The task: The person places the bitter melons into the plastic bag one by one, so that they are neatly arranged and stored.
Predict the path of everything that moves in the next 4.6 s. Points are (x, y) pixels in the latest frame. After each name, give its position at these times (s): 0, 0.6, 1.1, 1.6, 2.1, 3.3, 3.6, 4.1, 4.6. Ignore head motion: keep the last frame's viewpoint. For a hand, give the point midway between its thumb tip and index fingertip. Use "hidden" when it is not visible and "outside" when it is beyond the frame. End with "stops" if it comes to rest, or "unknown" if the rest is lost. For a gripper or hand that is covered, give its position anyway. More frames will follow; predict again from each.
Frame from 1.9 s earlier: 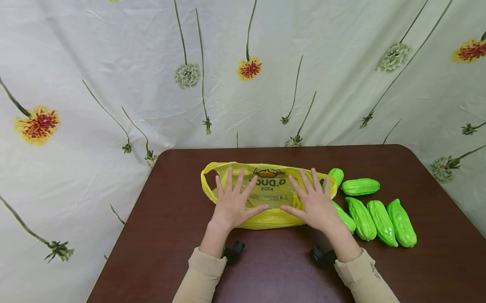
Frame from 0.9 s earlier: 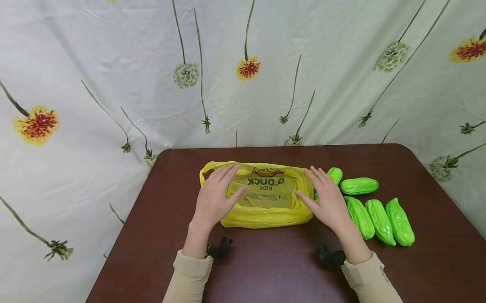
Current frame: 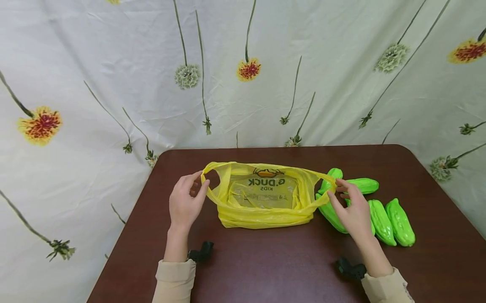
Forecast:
green bitter melon: (333, 215) (333, 215) (333, 215) (333, 215) (334, 215) (341, 207) (345, 197) (341, 184) (321, 174)
right hand: (322, 187) (324, 196) (322, 200) (321, 205) (321, 206) (330, 197) (337, 189) (336, 176) (317, 167)

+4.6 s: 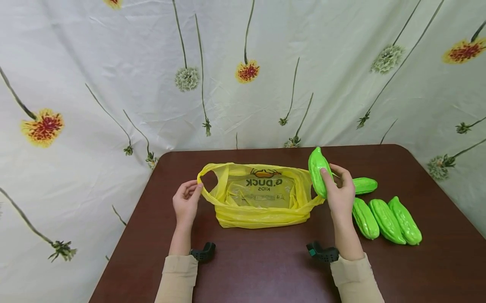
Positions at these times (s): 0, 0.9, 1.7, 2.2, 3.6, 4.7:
green bitter melon: (320, 173) (261, 175) (250, 188) (244, 190) stops
right hand: (316, 166) (259, 169) (245, 182) (240, 185) (259, 172) (332, 181)

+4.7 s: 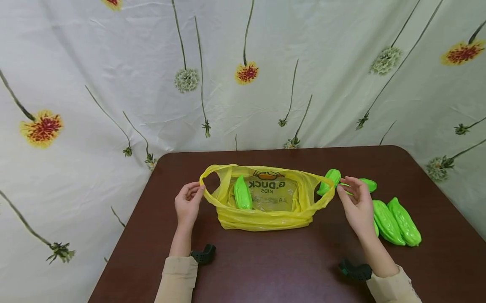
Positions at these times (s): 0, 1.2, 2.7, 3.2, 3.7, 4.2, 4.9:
green bitter melon: (374, 227) (359, 218) (355, 205) (350, 195) (342, 188) (326, 183) (302, 178)
right hand: (331, 182) (350, 197) (349, 189) (344, 180) (337, 173) (321, 169) (298, 164)

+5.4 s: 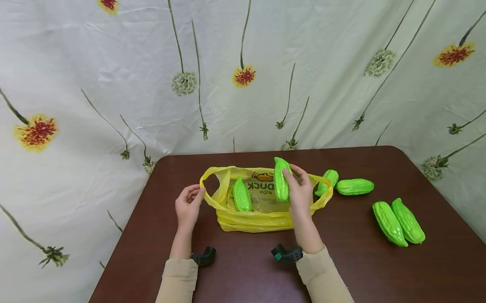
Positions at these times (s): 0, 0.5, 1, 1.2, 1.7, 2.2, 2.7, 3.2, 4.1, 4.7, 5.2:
green bitter melon: (283, 179) (272, 185) (265, 190) (264, 192) (260, 195) (257, 196) (256, 198) (260, 196) stops
right hand: (278, 167) (266, 172) (259, 177) (258, 178) (254, 181) (250, 184) (250, 184) (254, 181) (267, 168) (288, 161) (304, 160)

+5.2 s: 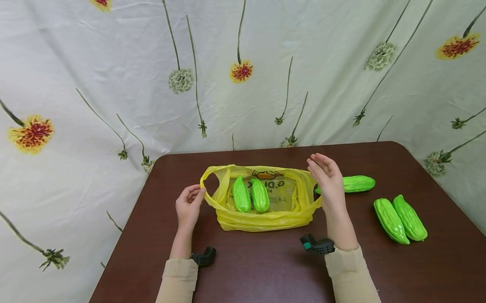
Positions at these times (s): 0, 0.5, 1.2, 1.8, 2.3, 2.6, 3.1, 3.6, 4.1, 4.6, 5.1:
green bitter melon: (410, 219) (410, 219) (410, 219) (410, 219) (410, 219) (410, 219) (410, 219) (409, 219) (405, 218) (400, 216) (396, 211)
green bitter melon: (390, 221) (390, 221) (390, 221) (390, 221) (390, 221) (390, 221) (390, 221) (390, 221) (387, 221) (381, 219) (377, 219)
right hand: (303, 158) (317, 160) (342, 171) (365, 183) (396, 190) (406, 195) (406, 201) (395, 204) (389, 202) (383, 200) (382, 195)

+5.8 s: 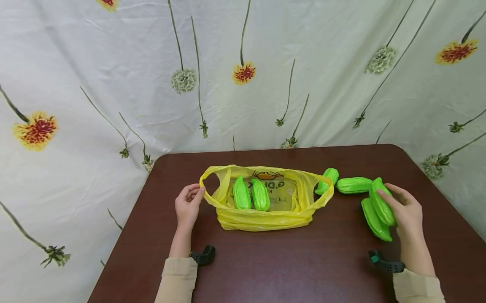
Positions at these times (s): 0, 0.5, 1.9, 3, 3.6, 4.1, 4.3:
green bitter melon: (382, 201) (369, 191) (316, 177) (285, 184) (279, 189) (278, 193) (277, 194)
right hand: (371, 186) (358, 176) (310, 162) (276, 170) (269, 176) (267, 180) (266, 181)

